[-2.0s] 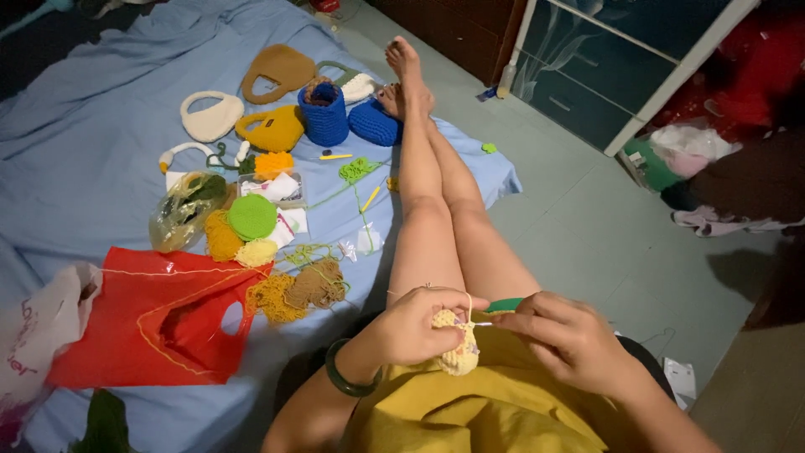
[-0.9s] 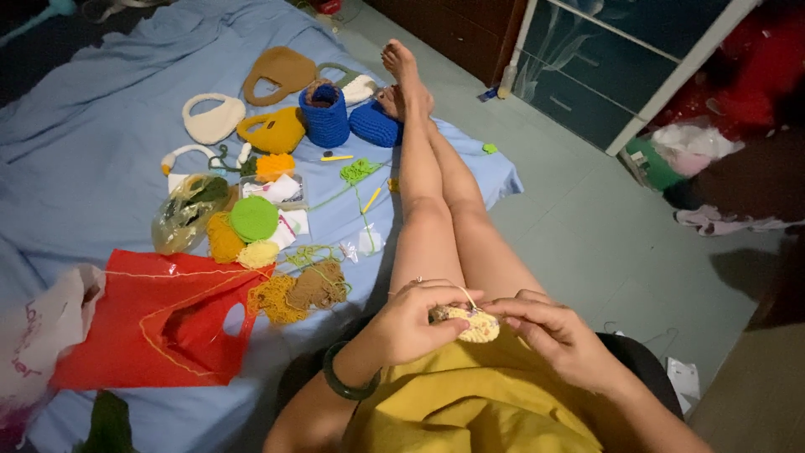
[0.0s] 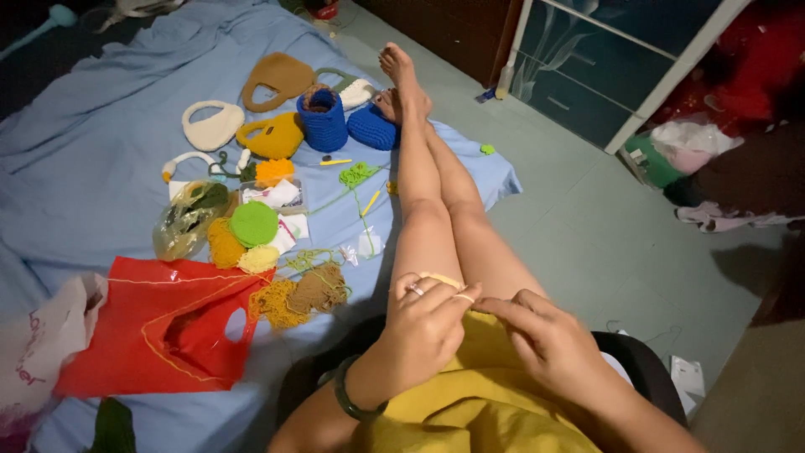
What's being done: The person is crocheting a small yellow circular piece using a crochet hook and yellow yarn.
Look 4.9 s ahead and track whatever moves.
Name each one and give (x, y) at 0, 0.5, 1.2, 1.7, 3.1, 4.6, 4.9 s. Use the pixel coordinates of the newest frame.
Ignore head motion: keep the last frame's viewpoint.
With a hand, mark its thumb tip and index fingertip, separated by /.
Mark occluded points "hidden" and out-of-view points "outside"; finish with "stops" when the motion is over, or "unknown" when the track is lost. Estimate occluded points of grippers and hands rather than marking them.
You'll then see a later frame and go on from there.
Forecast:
small pale yellow crocheted circle: (440, 282) (474, 292) (458, 316) (475, 305) (457, 335) (467, 331) (454, 316)
left hand: (455, 312)/(481, 294) (469, 301)/(467, 302) (454, 311)/(474, 290) (467, 298)/(473, 269) (455, 317)/(481, 286) (463, 322)/(480, 290) (453, 319)/(476, 298)
right hand: (516, 326)/(477, 304) (498, 308)/(485, 292) (515, 323)/(472, 298) (492, 307)/(475, 293) (517, 319)/(493, 310) (516, 325)/(478, 315) (528, 330)/(474, 317)

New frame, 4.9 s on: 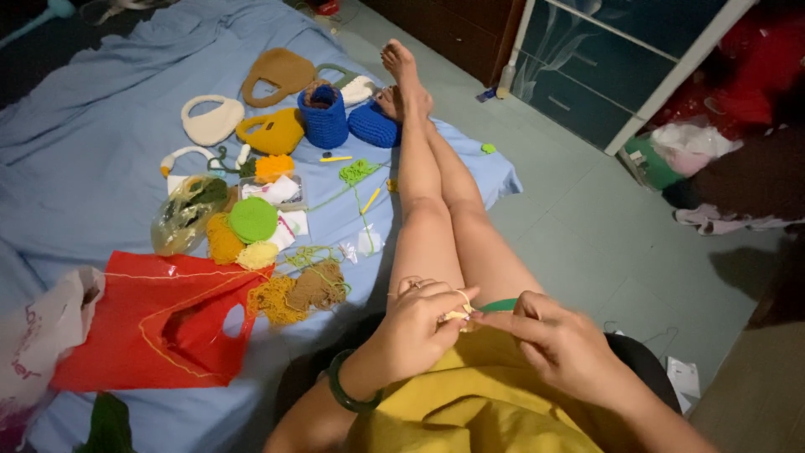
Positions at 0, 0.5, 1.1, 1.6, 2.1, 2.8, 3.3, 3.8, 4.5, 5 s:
small pale yellow crocheted circle: (457, 316) (437, 273) (454, 297) (465, 318) (472, 295) (460, 331) (450, 345) (454, 347) (476, 331) (463, 317)
yellow-handled crochet hook: (479, 318) (480, 304) (481, 288) (488, 310) (485, 312) (488, 304) (490, 317) (495, 318) (498, 314) (489, 310)
left hand: (455, 320)/(479, 298) (458, 299)/(472, 270) (458, 296)/(458, 297) (461, 306)/(474, 280) (464, 296)/(472, 264) (462, 309)/(476, 272) (458, 321)/(485, 296) (464, 327)/(491, 298) (477, 319)/(489, 292) (461, 318)/(477, 318)
right hand: (530, 332)/(477, 317) (501, 313)/(473, 298) (501, 310)/(473, 291) (503, 317)/(473, 298) (489, 304)/(475, 296) (514, 313)/(491, 302) (525, 321)/(494, 315) (513, 326)/(494, 317) (520, 322)/(488, 313) (529, 332)/(484, 315)

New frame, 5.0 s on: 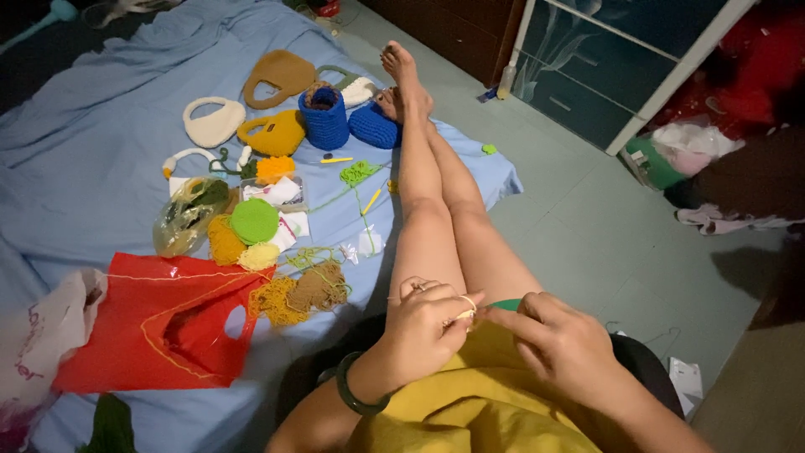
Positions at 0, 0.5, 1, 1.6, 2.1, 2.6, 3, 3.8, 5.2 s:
small pale yellow crocheted circle: (463, 317) (467, 268) (460, 299) (460, 305) (462, 295) (460, 326) (449, 341) (476, 340) (460, 334)
yellow-handled crochet hook: (488, 310) (480, 306) (483, 294) (484, 299) (486, 303) (487, 310) (488, 324) (504, 336) (490, 329)
left hand: (460, 319)/(477, 318) (462, 285)/(462, 263) (461, 297)/(470, 287) (469, 302)/(481, 282) (470, 296)/(466, 258) (455, 314)/(476, 277) (447, 326)/(485, 297) (476, 319)/(496, 299) (466, 291)/(494, 296)
right hand: (529, 332)/(483, 315) (486, 295)/(479, 285) (514, 314)/(485, 297) (514, 314)/(480, 294) (495, 305)/(477, 291) (518, 319)/(489, 308) (524, 329)/(491, 320) (497, 370)/(486, 349) (475, 355)/(463, 331)

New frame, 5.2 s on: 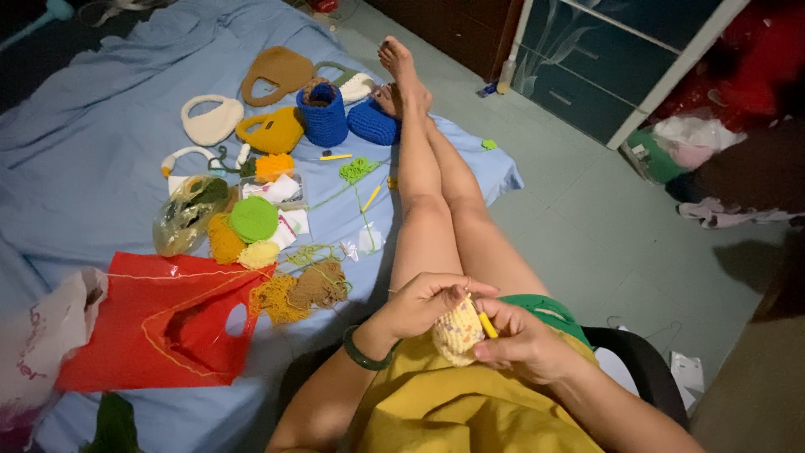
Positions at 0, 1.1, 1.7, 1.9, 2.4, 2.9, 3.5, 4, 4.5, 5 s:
small pale yellow crocheted circle: (458, 331) (576, 281) (544, 246) (527, 251) (454, 328) (446, 353) (441, 330) (445, 316) (431, 322) (440, 304)
yellow-handled crochet hook: (488, 326) (620, 293) (566, 285) (546, 291) (487, 320) (484, 337) (477, 327) (483, 314) (459, 319) (464, 314)
left hand: (464, 289)/(492, 292) (309, 223)/(320, 224) (391, 296)/(384, 293) (386, 319)/(387, 309) (404, 289)/(412, 293) (424, 325)/(426, 316) (445, 338)/(446, 316) (457, 319)/(466, 282) (441, 319)/(457, 298) (438, 310)/(462, 287)
right hand: (473, 351)/(461, 328) (611, 312)/(588, 275) (579, 248)/(554, 243) (550, 255)/(545, 260) (468, 331)/(471, 330) (468, 356)/(470, 359) (462, 336)/(459, 336) (487, 317)/(467, 305) (507, 332)/(456, 312) (497, 330)/(456, 307)

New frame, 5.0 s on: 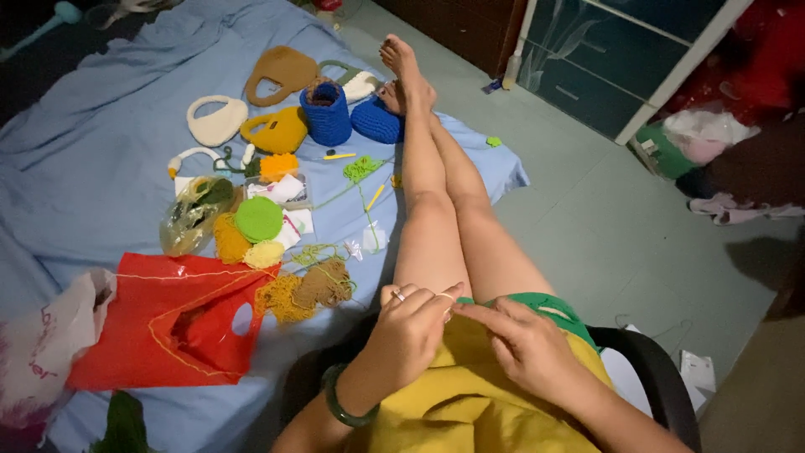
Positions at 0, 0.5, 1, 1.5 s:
small pale yellow crocheted circle: (443, 306) (448, 306) (436, 325) (462, 309)
yellow-handled crochet hook: (467, 314) (472, 310) (466, 311) (480, 327)
left hand: (441, 311)/(465, 288) (455, 304)/(450, 266) (444, 311)/(449, 303) (459, 311)/(467, 283)
right hand: (500, 331)/(460, 308) (476, 314)/(468, 296) (495, 325)/(459, 308) (478, 313)/(467, 302)

